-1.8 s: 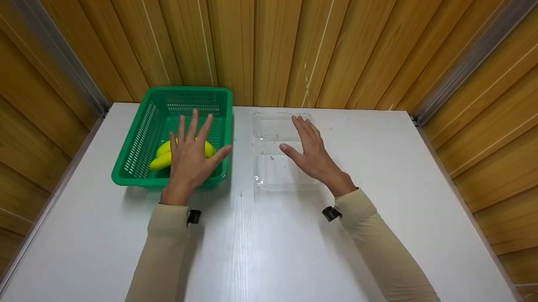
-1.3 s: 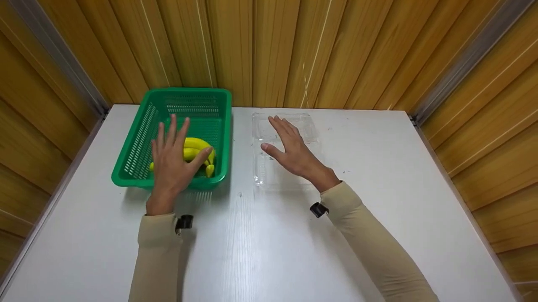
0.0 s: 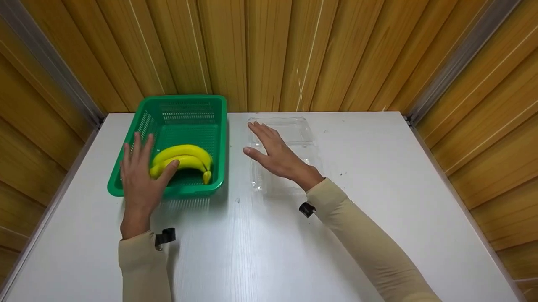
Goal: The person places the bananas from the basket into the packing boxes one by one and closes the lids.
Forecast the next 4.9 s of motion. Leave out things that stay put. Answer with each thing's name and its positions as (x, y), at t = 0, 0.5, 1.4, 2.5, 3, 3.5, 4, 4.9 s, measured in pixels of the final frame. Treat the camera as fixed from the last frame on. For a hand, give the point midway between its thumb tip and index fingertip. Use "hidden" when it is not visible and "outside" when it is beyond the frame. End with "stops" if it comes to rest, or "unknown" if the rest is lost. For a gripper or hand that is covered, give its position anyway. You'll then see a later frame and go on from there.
left hand: (168, 150) (158, 152) (137, 161) (136, 173) stops
right hand: (252, 138) (246, 141) (231, 144) (213, 148) (208, 151) (203, 152) (199, 153) (193, 155)

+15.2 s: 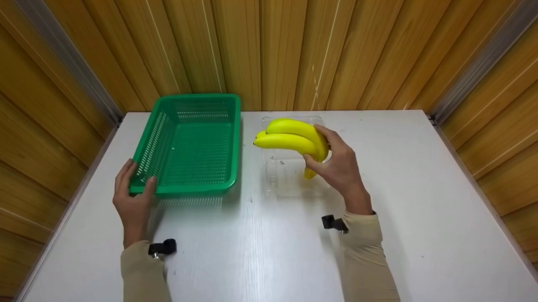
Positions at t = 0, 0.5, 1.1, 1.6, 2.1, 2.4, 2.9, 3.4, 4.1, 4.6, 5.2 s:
bunch of yellow bananas: (295, 138) (298, 142) (300, 144) (303, 146) (304, 146) (304, 148) (303, 150) (301, 152) (301, 155) stops
right hand: (315, 144) (317, 146) (319, 148) (320, 149) (322, 151) (321, 152) (320, 155) (319, 156) (318, 158) stops

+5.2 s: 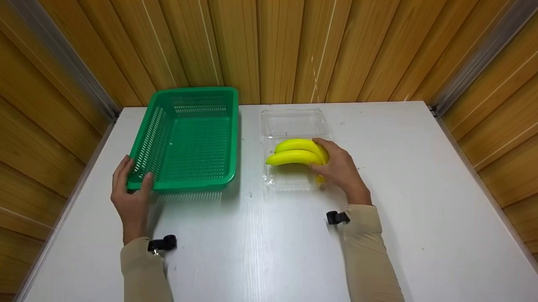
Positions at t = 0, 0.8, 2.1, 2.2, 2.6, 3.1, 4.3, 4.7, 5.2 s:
right hand: (316, 155) (315, 155) (323, 145) (324, 144) (333, 143) stops

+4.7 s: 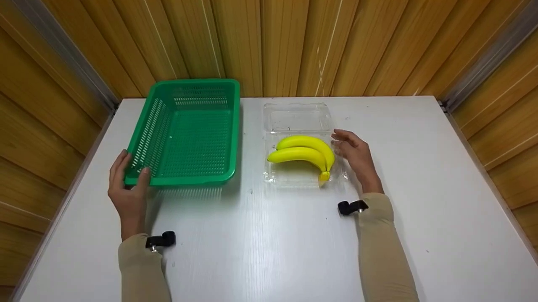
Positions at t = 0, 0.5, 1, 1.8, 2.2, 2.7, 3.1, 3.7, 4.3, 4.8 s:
left hand: (142, 163) (142, 162) (142, 163) (142, 163) (139, 161) (142, 154) (152, 150) (170, 147) (195, 143) (226, 138)

